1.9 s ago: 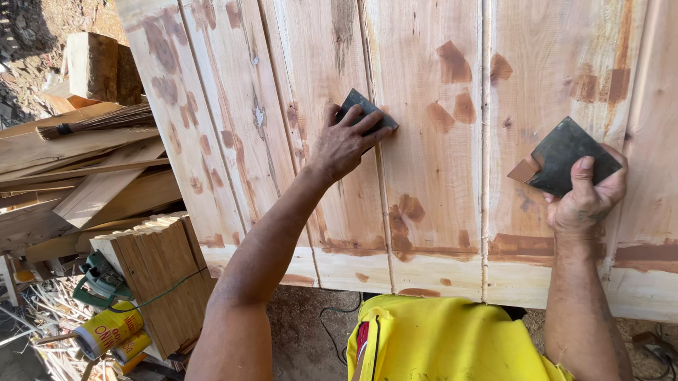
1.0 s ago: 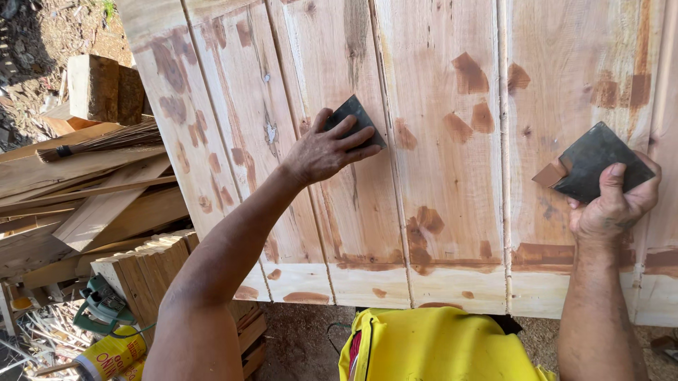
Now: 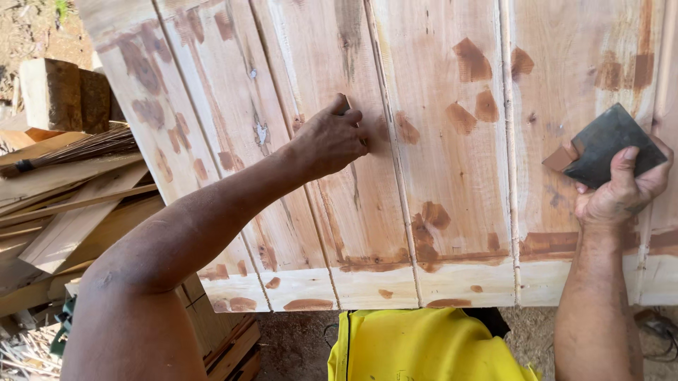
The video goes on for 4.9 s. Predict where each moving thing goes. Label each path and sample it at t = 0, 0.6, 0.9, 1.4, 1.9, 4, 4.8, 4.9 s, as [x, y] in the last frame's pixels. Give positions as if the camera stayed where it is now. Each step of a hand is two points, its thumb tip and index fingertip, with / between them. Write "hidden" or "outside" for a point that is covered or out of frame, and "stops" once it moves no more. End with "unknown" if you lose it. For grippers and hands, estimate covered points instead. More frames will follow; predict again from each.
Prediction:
dark metal scraper blade: [352, 114] [333, 136] [334, 144] [309, 129] hidden [337, 214] [370, 327] [352, 309]
dark metal scraper blade with brown putty: [607, 148] [594, 153] [596, 155] [594, 155] [588, 157] [578, 187] [420, 268] [392, 264]
left hand: [334, 154]/[346, 150] [333, 163]/[357, 149] [322, 149]/[345, 131] [313, 140]/[346, 121] [314, 133]/[330, 110] [344, 226]/[361, 213] [348, 338]/[391, 325] [342, 334]/[371, 332]
right hand: [629, 149]/[637, 140] [626, 152]/[602, 142] [628, 159]/[608, 142] [634, 160]/[605, 146] [623, 156]/[599, 145] [586, 149]/[587, 136] [429, 262]/[427, 248] [402, 262]/[397, 248]

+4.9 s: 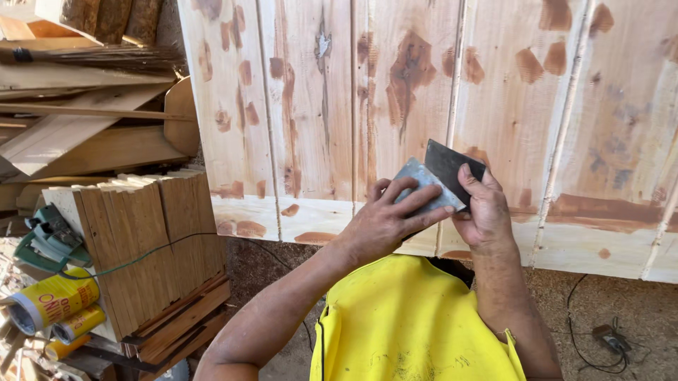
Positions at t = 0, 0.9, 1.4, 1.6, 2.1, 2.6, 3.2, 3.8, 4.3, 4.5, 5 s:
dark metal scraper blade: [424, 195] [342, 69] [344, 75] [347, 70] outside outside [543, 2] [382, 75] outside outside outside
dark metal scraper blade with brown putty: [454, 173] [507, 135] [507, 133] [507, 124] [660, 63] [652, 65] [558, 39] [463, 75] [508, 68] [517, 67] [518, 73]
left hand: [402, 229]/[449, 208] [326, 80]/[356, 66] [336, 72]/[356, 62] [344, 76]/[361, 76] outside outside [497, 37]/[570, 7] [359, 103]/[411, 93] outside outside outside
right hand: [467, 167]/[460, 158] [524, 129]/[533, 128] [524, 128]/[530, 129] [527, 122]/[530, 123] outside outside/[665, 78] [585, 37]/[577, 33] [477, 55]/[479, 50] [527, 58]/[528, 58] [533, 65]/[536, 64] [534, 69]/[539, 69]

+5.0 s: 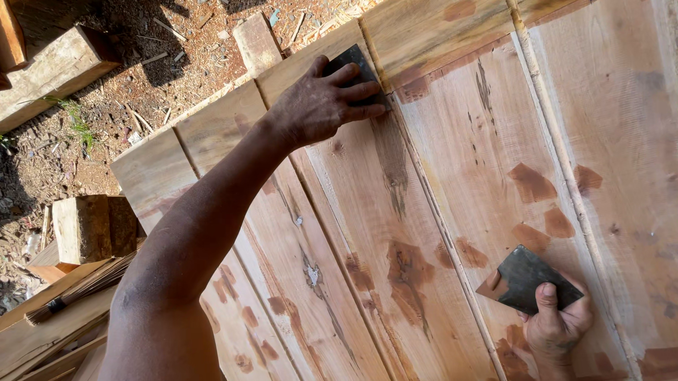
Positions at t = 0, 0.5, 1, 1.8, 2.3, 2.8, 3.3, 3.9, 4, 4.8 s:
dark metal scraper blade: [355, 78] [350, 90] [323, 130] [331, 143] [321, 152] [327, 143] [295, 152] [317, 145] [323, 157] [303, 189]
dark metal scraper blade with brown putty: [528, 282] [530, 284] [522, 285] [528, 291] [532, 285] [529, 292] [530, 295] [529, 295] [534, 295] [529, 305]
left hand: [345, 116]/[382, 108] [348, 119]/[378, 112] [306, 142]/[335, 125] [329, 169]/[341, 152] [325, 169]/[349, 162] [313, 160]/[334, 140] [276, 160]/[311, 148] [308, 158]/[325, 144] [315, 171]/[333, 151] [287, 197]/[316, 181]
right hand: [545, 284]/[550, 274] [550, 286]/[552, 281] [545, 293]/[549, 280] [548, 298]/[554, 287] [553, 299]/[557, 291] [550, 300]/[557, 290] [550, 306]/[554, 296] [548, 298]/[554, 291] [550, 302]/[557, 292] [548, 307]/[554, 300]

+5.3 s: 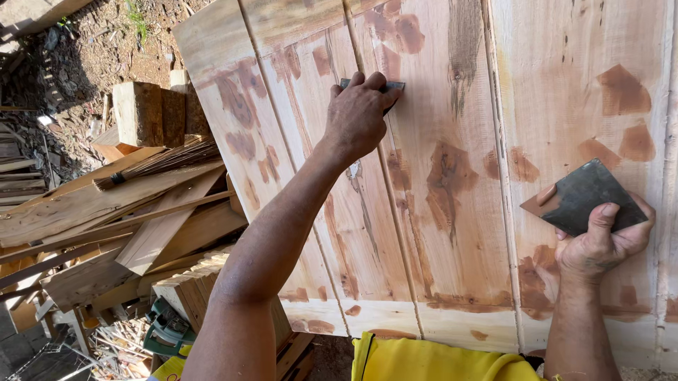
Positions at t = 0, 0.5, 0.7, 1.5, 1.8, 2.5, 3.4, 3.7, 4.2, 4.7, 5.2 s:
dark metal scraper blade: [376, 92] [385, 183] [412, 221] [371, 21] [392, 46] hidden [419, 188] [443, 275] [338, 332] [331, 238] [352, 148]
dark metal scraper blade with brown putty: [585, 200] [513, 207] [466, 215] [584, 176] [588, 182] [594, 191] [607, 204] [503, 266] [431, 303] [493, 247] [592, 212]
left hand: [368, 114]/[398, 94] [368, 193]/[405, 178] [392, 227]/[437, 215] [357, 30]/[385, 12] [376, 57]/[392, 44] [362, 27]/[396, 5] [405, 195]/[429, 185] [428, 297]/[472, 288] [328, 340]/[354, 324] [322, 253]/[341, 240] [335, 161]/[353, 136]
right hand: [603, 211]/[610, 203] [534, 204]/[539, 195] [481, 207]/[486, 197] [610, 189]/[618, 182] [613, 187]/[617, 181] [619, 194]/[625, 187] [636, 214]/[643, 202] [522, 263]/[521, 248] [437, 292]/[439, 282] [511, 245]/[526, 237] [622, 224]/[614, 215]

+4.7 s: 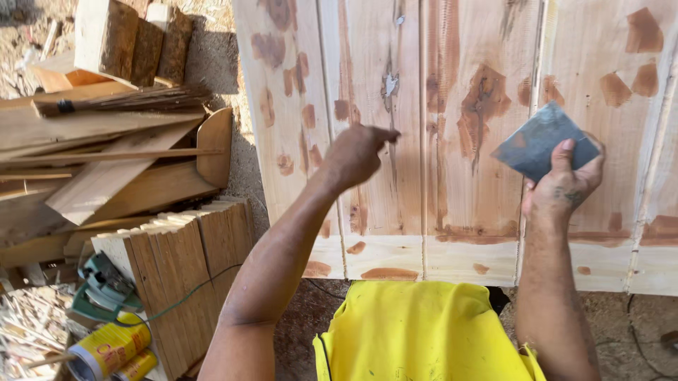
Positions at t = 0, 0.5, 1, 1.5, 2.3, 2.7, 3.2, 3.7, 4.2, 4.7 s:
dark metal scraper blade: [383, 137] [410, 56] [394, 80] [400, 90] [486, 162] [505, 29] outside outside [567, 118] [535, 116]
dark metal scraper blade with brown putty: [545, 145] [607, 141] [602, 152] [607, 131] [515, 166] [632, 99] [647, 91] [640, 93] [559, 124] [563, 124]
left hand: [373, 150]/[392, 142] [392, 65]/[413, 45] [378, 80]/[406, 71] [379, 94]/[408, 87] [462, 166]/[506, 154] [487, 39]/[520, 35] outside outside [521, 152]/[596, 125] [497, 125]/[549, 112]
right hand: [568, 135]/[577, 133] [636, 145]/[623, 145] [626, 149]/[610, 142] [634, 127]/[640, 125] [531, 147]/[532, 142] [659, 96]/[661, 94] [671, 90]/[666, 95] [662, 97]/[662, 99] [579, 115]/[563, 111] [585, 105]/[582, 97]

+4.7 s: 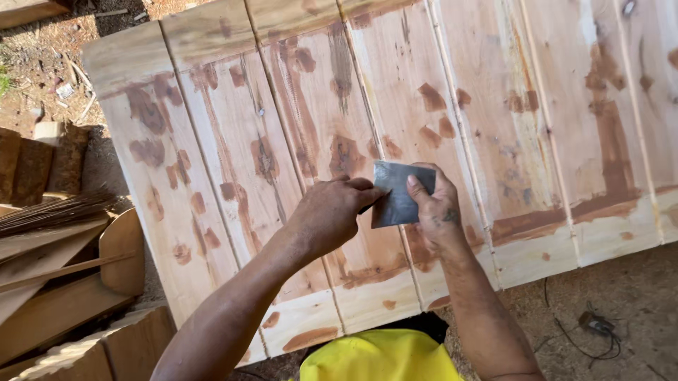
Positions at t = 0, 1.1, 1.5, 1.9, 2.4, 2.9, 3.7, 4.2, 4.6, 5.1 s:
dark metal scraper blade: [370, 201] outside outside outside outside outside outside outside [557, 76] [514, 149]
dark metal scraper blade with brown putty: [403, 195] [551, 104] [545, 102] [545, 110] [548, 114] [543, 107] [545, 116] [537, 117] [539, 116] [549, 149]
left hand: [344, 215]/[380, 195] outside outside outside outside outside [439, 0]/outside [422, 2]/[444, 3] [533, 100]/[585, 75] [503, 170]/[537, 145]
right hand: [411, 179]/[409, 172] [568, 98]/[567, 101] [562, 103]/[561, 107] [558, 108]/[558, 115] [558, 110]/[546, 125] [561, 109]/[559, 118] [560, 111]/[558, 119] [554, 116]/[552, 126] [553, 106]/[543, 106] [561, 137]/[554, 136]

